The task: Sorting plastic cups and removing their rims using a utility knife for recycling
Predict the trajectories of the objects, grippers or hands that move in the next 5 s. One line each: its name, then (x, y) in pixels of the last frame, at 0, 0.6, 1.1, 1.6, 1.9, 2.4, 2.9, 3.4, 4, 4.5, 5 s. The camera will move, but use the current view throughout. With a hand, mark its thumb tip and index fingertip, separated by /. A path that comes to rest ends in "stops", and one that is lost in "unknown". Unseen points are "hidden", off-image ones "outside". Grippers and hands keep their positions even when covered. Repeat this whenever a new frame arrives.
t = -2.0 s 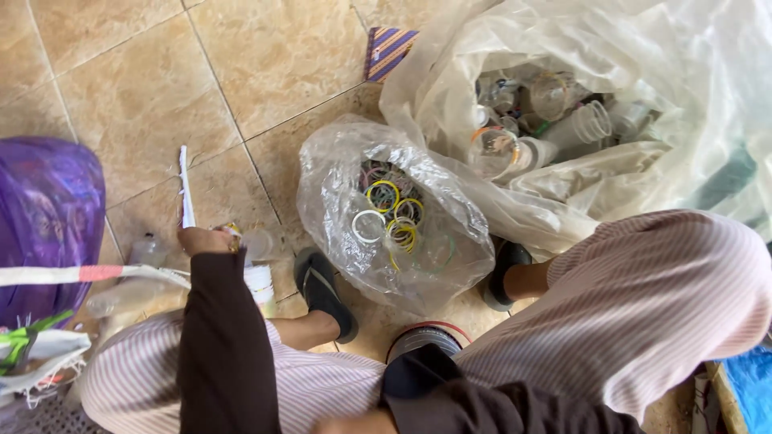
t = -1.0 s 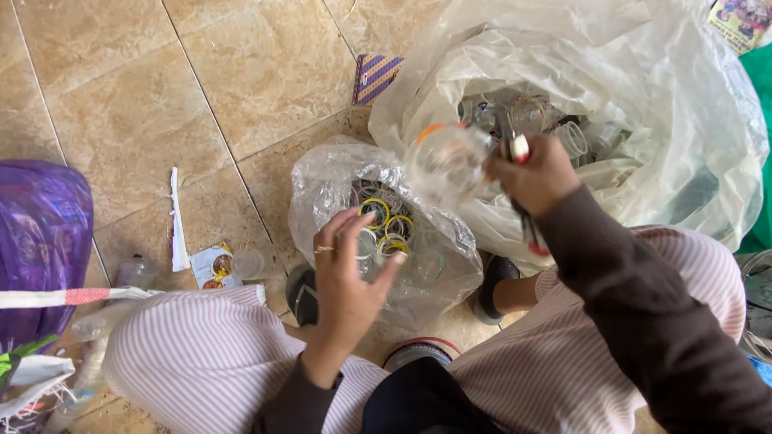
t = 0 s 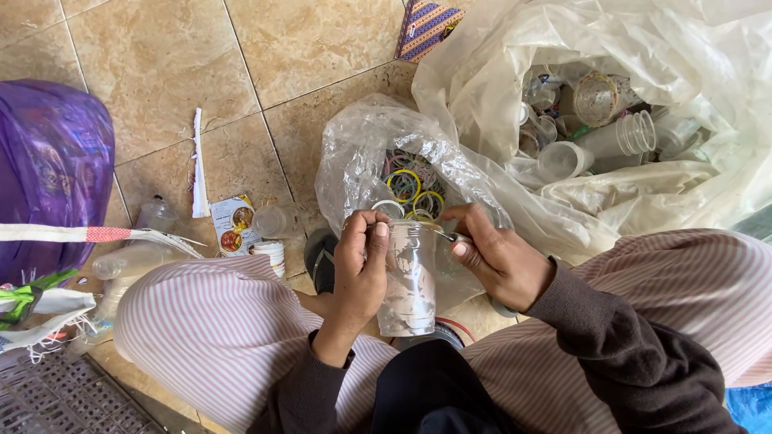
red and white utility knife: (468, 244) (453, 247) (467, 253) (462, 252) (493, 259) (470, 254) (507, 265) (510, 260) (513, 271) (509, 277) (495, 253)
left hand: (383, 228)/(393, 226) (394, 228)/(405, 236) (398, 237)/(398, 249) (403, 237)/(406, 251) (410, 237)/(410, 242) (414, 245)/(416, 251) (409, 239)/(413, 246) (403, 231)/(406, 238) (409, 234)/(411, 243) (406, 232)/(407, 241) (397, 233)/(399, 240)
right hand: (457, 243)/(444, 215) (453, 258)/(430, 230) (448, 258)/(421, 226) (448, 257)/(419, 231) (447, 257)/(421, 232) (446, 260)/(420, 237) (443, 262)/(425, 230) (441, 259)/(451, 240) (437, 257)/(450, 245) (428, 256)/(438, 248) (430, 248)/(438, 242)

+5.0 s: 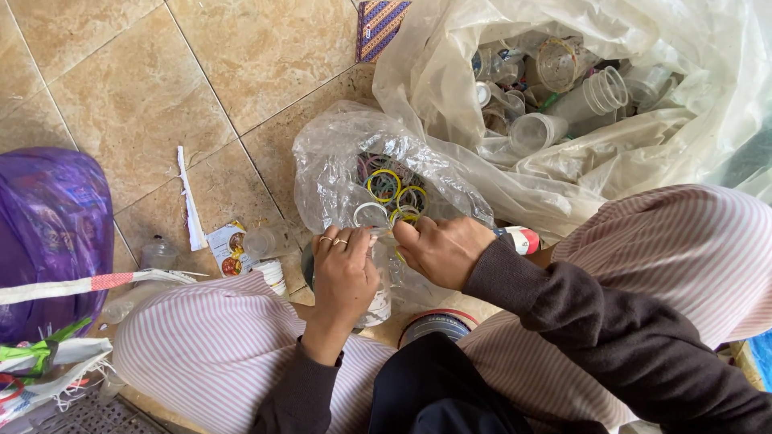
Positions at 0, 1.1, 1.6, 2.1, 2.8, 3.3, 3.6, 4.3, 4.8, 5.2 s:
red and white utility knife: (470, 240) (469, 244) (477, 254) (481, 260) (465, 239) (441, 254) (450, 244) (443, 238) (445, 245) (439, 248)
clear plastic cup: (374, 277) (378, 278) (372, 275) (369, 269) (378, 248) (359, 269) (356, 277) (363, 280) (366, 284) (366, 265)
left hand: (369, 236)/(373, 243) (367, 242)/(374, 248) (363, 252)/(380, 250) (367, 241)/(384, 245) (390, 277)/(305, 221) (380, 328)/(342, 219) (374, 320)/(341, 218) (371, 310)/(352, 222) (376, 312)/(365, 228) (390, 330)/(361, 233)
right hand: (406, 246)/(413, 238) (409, 252)/(387, 224) (410, 255)/(386, 232) (410, 253)/(414, 231) (414, 253)/(422, 220) (412, 287)/(414, 241) (415, 289)/(405, 236) (414, 284)/(404, 227) (420, 283)/(404, 232) (416, 287)/(411, 228)

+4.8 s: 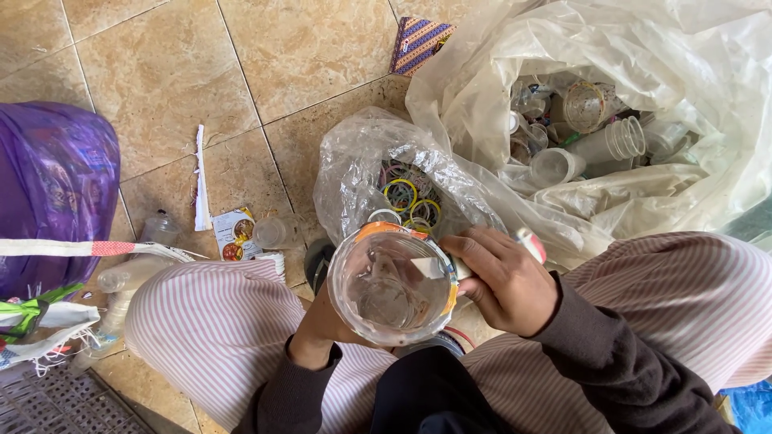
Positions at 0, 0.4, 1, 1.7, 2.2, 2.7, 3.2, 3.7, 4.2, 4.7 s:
red and white utility knife: (480, 258) (474, 260) (486, 257) (476, 270) (470, 274) (463, 286) (461, 299) (471, 273) (479, 281) (468, 290)
clear plastic cup: (391, 286) (394, 267) (394, 280) (398, 285) (393, 285) (392, 306) (396, 326) (407, 282) (396, 298) (396, 316)
left hand: (401, 314)/(394, 232) (411, 334)/(392, 235) (398, 338)/(383, 230) (376, 338)/(379, 270) (377, 352)/(387, 288) (368, 368)/(395, 269) (360, 384)/(406, 285) (423, 354)/(414, 241) (401, 337)/(390, 260) (383, 357)/(409, 284)
right hand: (454, 291)/(438, 240) (450, 294)/(446, 237) (461, 290)/(446, 242) (468, 293)/(445, 253) (463, 297)/(434, 231) (471, 305)/(434, 243) (459, 316)/(436, 275) (469, 281)/(450, 236) (468, 306)/(430, 246) (458, 316)/(441, 270)

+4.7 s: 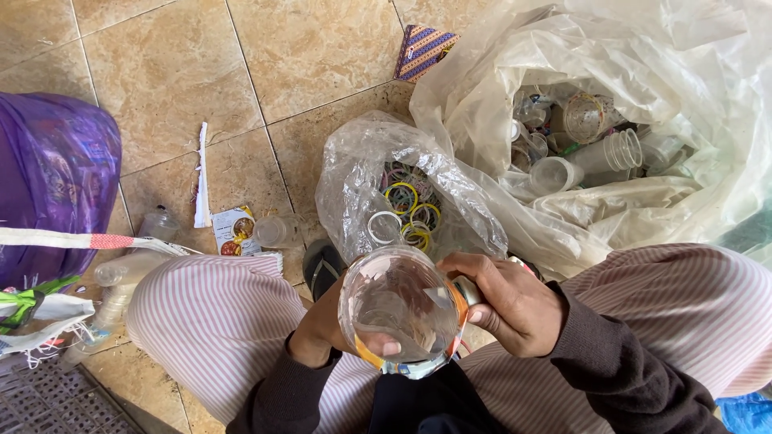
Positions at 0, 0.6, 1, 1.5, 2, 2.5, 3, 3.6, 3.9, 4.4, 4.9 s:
red and white utility knife: (473, 287) (466, 290) (462, 294) (460, 297) (455, 302) (474, 277) (462, 297) (501, 230) (513, 258) (497, 258) (492, 258)
clear plastic cup: (401, 311) (403, 329) (402, 334) (403, 338) (398, 347) (401, 312) (398, 337) (419, 198) (419, 201) (408, 220) (408, 203)
left hand: (387, 351)/(414, 279) (382, 374)/(420, 308) (374, 382)/(413, 335) (369, 384)/(409, 340) (362, 386)/(410, 353) (361, 351)/(402, 328) (334, 277)/(404, 254) (339, 257)/(387, 210) (374, 226)/(394, 218) (432, 240)/(430, 237) (420, 237)/(433, 237)
right hand: (463, 312)/(447, 266) (461, 311)/(442, 272) (459, 313)/(440, 281) (461, 316)/(432, 275) (455, 321)/(432, 286) (459, 300)/(445, 262) (458, 317)/(431, 277) (495, 237)/(489, 203) (462, 244)/(471, 210) (440, 246)/(450, 210) (441, 255)/(457, 217)

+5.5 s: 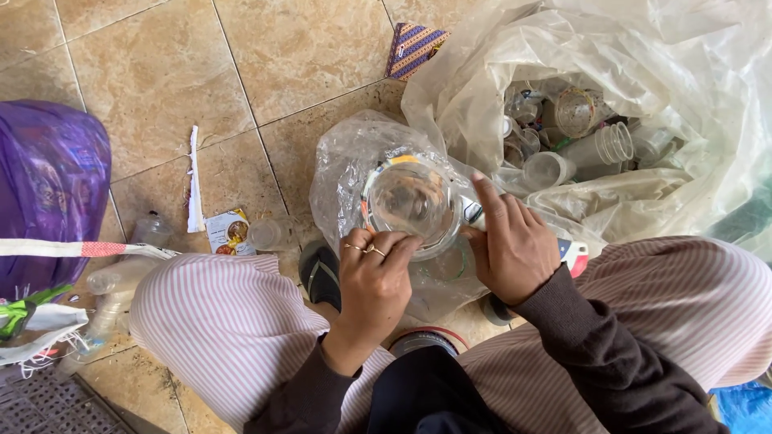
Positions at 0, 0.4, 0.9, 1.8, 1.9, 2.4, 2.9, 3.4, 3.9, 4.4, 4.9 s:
red and white utility knife: (519, 236) (501, 246) (500, 248) (478, 249) (478, 249) (481, 243) (481, 251) (492, 241) (521, 215) (473, 222) (456, 231)
clear plastic cup: (413, 207) (394, 207) (391, 213) (380, 217) (381, 220) (384, 215) (383, 214) (399, 220) (436, 245) (417, 213) (428, 227)
thin cup rim with orange film: hidden hidden hidden hidden hidden hidden hidden hidden (415, 188) (395, 197) (377, 200)
left hand: (410, 243)/(421, 245) (417, 231)/(409, 214) (412, 230)/(423, 243) (396, 229)/(411, 238) (400, 231)/(413, 242) (396, 232)/(416, 235) (388, 239)/(408, 242) (413, 237)/(424, 252) (434, 266)/(442, 270) (406, 233)/(411, 234) (393, 226)/(396, 228)
right hand: (463, 227)/(479, 169) (448, 229)/(443, 188) (442, 236)/(447, 181) (429, 242)/(441, 197) (434, 239)/(443, 198) (446, 244)/(450, 209) (442, 259)/(447, 227) (443, 248)/(453, 216) (464, 208)/(467, 165) (451, 233)/(446, 185) (428, 257)/(431, 186)

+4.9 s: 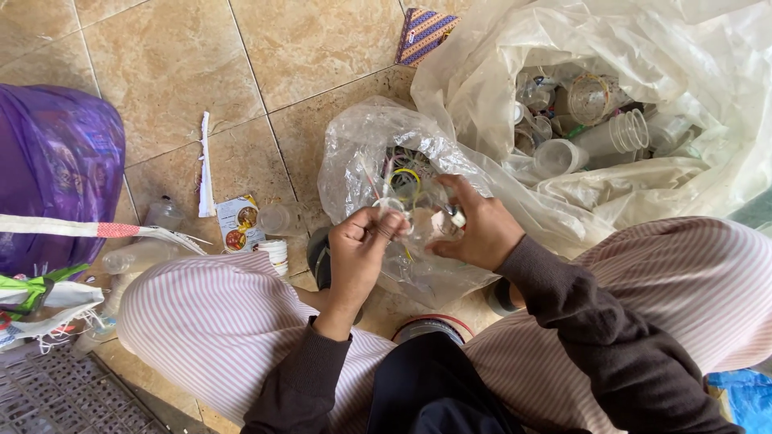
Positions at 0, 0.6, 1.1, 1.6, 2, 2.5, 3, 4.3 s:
red and white utility knife: (460, 221) (537, 183) (476, 231) (508, 220) (503, 205) (499, 197) (493, 209) (735, 95)
clear plastic cup: (432, 217) (479, 193) (412, 203) (118, 178) (249, 221) (256, 216) (269, 206) (280, 206)
left hand: (395, 214)/(398, 217) (400, 197)/(380, 182) (368, 196)/(401, 212) (133, 201)/(63, 163) (271, 231)/(241, 203) (265, 217)/(236, 193) (275, 214)/(247, 186) outside
right hand: (431, 247)/(435, 176) (497, 199)/(510, 136) (443, 220)/(455, 214) (472, 218)/(474, 170) (468, 206)/(475, 154) (466, 199)/(476, 146) (464, 212)/(473, 163) (713, 122)/(759, 89)

